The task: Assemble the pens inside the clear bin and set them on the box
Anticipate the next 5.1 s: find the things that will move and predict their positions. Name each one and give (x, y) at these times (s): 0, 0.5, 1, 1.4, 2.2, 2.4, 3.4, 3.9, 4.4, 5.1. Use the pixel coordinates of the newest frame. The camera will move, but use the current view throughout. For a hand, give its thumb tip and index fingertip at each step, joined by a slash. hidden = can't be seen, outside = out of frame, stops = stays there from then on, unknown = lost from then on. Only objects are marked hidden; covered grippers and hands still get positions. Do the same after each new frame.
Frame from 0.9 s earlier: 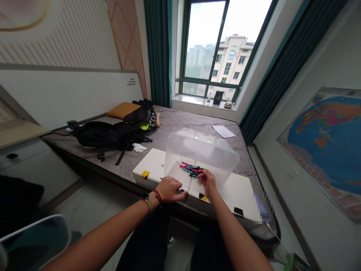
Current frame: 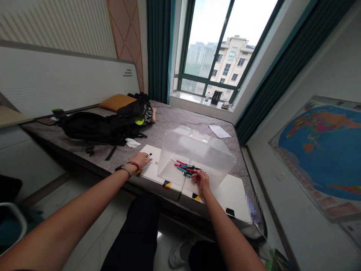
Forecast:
left hand: (152, 159)/(148, 160) (153, 162)/(152, 155) (179, 182)/(186, 179) (178, 169)/(181, 168) (178, 167)/(178, 167) (177, 169)/(179, 168) (183, 167)/(182, 165) (183, 166)/(182, 165) (183, 161)/(185, 158) (175, 169)/(179, 169)

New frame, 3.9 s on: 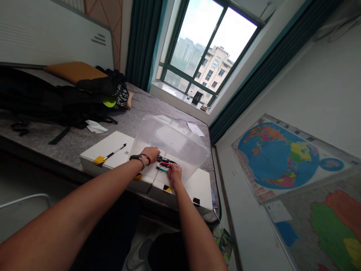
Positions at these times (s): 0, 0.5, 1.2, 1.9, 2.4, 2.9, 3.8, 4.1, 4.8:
left hand: (158, 158)/(157, 157) (159, 152)/(161, 150) (149, 160)/(153, 160) (157, 167)/(158, 166) unknown
right hand: (171, 163)/(169, 167) (171, 163)/(170, 167) (172, 163)/(169, 166) (172, 163)/(169, 166) (172, 163)/(169, 167) (172, 163)/(169, 167) (172, 164)/(170, 167) (172, 163)/(170, 167) (167, 168)/(166, 160)

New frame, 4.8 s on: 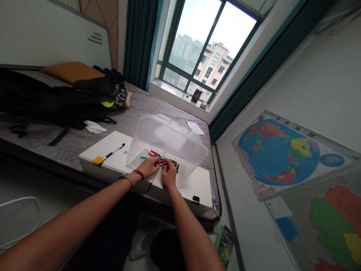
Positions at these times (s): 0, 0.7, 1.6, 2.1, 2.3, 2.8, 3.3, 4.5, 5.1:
pen barrel with dark grip: (160, 164) (156, 160) (152, 157) (153, 158) (153, 158) (154, 159) (156, 159) (157, 160) (160, 162)
left hand: (159, 165)/(159, 165) (156, 159)/(157, 158) (149, 150)/(150, 154) (150, 152)/(152, 157) (151, 151)/(153, 157) (155, 158)/(156, 156) (157, 156)/(156, 159) (159, 159)/(157, 157) (160, 164)/(159, 160)

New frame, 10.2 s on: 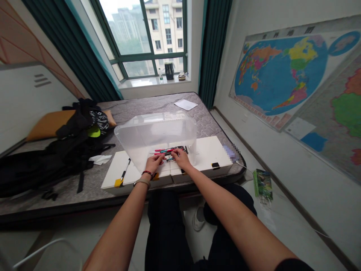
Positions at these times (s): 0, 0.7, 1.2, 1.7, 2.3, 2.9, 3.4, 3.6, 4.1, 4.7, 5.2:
pen barrel with dark grip: (166, 154) (167, 155) (166, 154) (166, 155) (166, 155) (166, 154) (167, 155) (166, 154) (160, 151) (158, 151) (155, 153)
left hand: (165, 155)/(165, 156) (166, 157)/(166, 156) (164, 155)/(164, 155) (165, 156)/(165, 157) (165, 154)/(165, 159) (165, 154)/(165, 162) (166, 154)/(166, 159) (166, 155)/(166, 158) (159, 153)/(158, 154) (155, 151)/(158, 156) (151, 151)/(154, 157)
right hand: (172, 153)/(171, 154) (173, 152)/(173, 156) (171, 153)/(171, 155) (172, 153)/(172, 158) (172, 151)/(172, 157) (172, 151)/(171, 156) (172, 151)/(172, 156) (172, 151)/(172, 157) (175, 150)/(173, 148) (181, 146)/(176, 146) (176, 139)/(172, 148)

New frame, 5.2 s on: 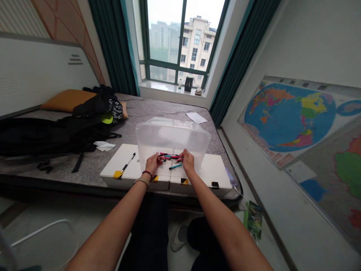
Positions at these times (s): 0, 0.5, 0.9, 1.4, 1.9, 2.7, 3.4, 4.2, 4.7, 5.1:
right hand: (186, 149)/(179, 155) (173, 160)/(173, 160) (172, 160)/(171, 160) (172, 160)/(171, 160) (172, 159)/(173, 159) (172, 152)/(172, 152) (169, 153)/(169, 153) (175, 140)/(172, 145) (174, 141)/(171, 146) (167, 147)/(164, 150)

